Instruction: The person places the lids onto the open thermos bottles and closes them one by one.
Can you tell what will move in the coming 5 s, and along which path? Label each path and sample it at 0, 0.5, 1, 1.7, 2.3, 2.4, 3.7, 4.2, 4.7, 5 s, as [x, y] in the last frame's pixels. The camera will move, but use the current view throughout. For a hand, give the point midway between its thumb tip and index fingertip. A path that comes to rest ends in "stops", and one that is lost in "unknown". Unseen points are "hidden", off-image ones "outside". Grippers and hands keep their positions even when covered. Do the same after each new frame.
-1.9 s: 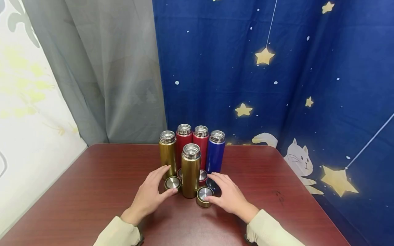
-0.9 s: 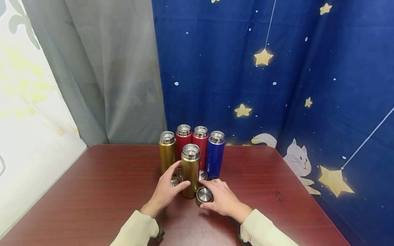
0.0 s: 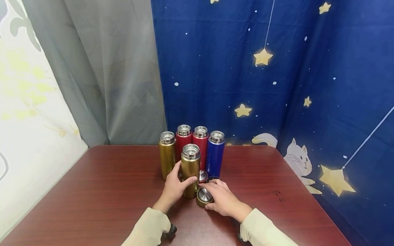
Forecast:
gold lid with steel top: [205, 197] [205, 198] [205, 194] [208, 180] [208, 173] [208, 172] [207, 154] [199, 149] [195, 147] [191, 149]
right hand: [199, 196] [199, 198] [198, 193] [203, 179] [204, 174] [204, 174] [204, 156] [196, 150] [191, 149] [187, 149]

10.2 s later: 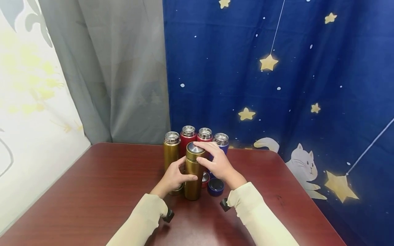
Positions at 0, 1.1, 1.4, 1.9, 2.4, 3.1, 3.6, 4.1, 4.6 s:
right hand: [191, 151] [197, 147] [202, 148] [192, 149] [190, 151] [195, 150] [196, 154] [197, 154] [195, 152]

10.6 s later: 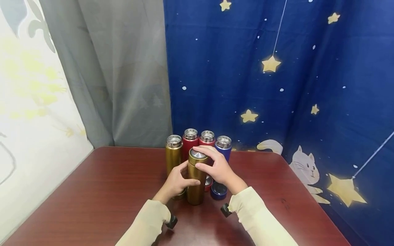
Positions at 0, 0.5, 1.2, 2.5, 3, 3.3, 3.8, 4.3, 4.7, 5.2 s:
gold thermos bottle: [196, 181] [197, 182] [197, 181] [197, 181] [197, 182] [195, 184] [189, 188] [181, 192] [172, 192] [158, 188]
gold lid with steel top: [198, 156] [198, 156] [199, 156] [198, 156] [197, 156] [195, 158] [189, 162] [181, 165] [169, 166] [154, 161]
left hand: [195, 170] [195, 170] [195, 170] [196, 169] [194, 170] [192, 172] [186, 176] [178, 179] [168, 180] [153, 174]
right hand: [191, 157] [188, 157] [190, 156] [189, 156] [191, 156] [193, 157] [193, 163] [189, 170] [183, 177] [177, 183]

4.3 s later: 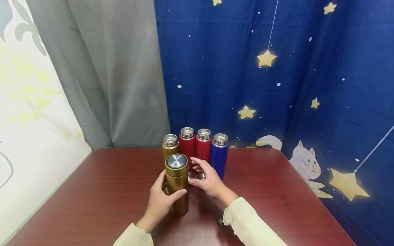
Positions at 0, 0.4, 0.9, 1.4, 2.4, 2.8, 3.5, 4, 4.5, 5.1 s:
gold thermos bottle: [178, 191] [168, 192] [154, 188] [143, 182] [128, 179] [124, 178] stops
gold lid with steel top: [177, 165] [165, 166] [150, 161] [138, 157] [122, 153] [118, 153] stops
gold lid with steel top: [175, 191] [175, 191] [175, 191] [175, 191] [174, 192] [173, 194] [178, 197] [182, 198] [184, 198] [188, 197]
left hand: [175, 178] [164, 180] [149, 175] [138, 170] [121, 167] [118, 166] [113, 171] [129, 179] [148, 176] [159, 167]
right hand: [185, 169] [180, 176] [174, 183] [170, 187] [167, 190] [167, 193] [172, 197] [176, 197] [178, 196] [181, 196]

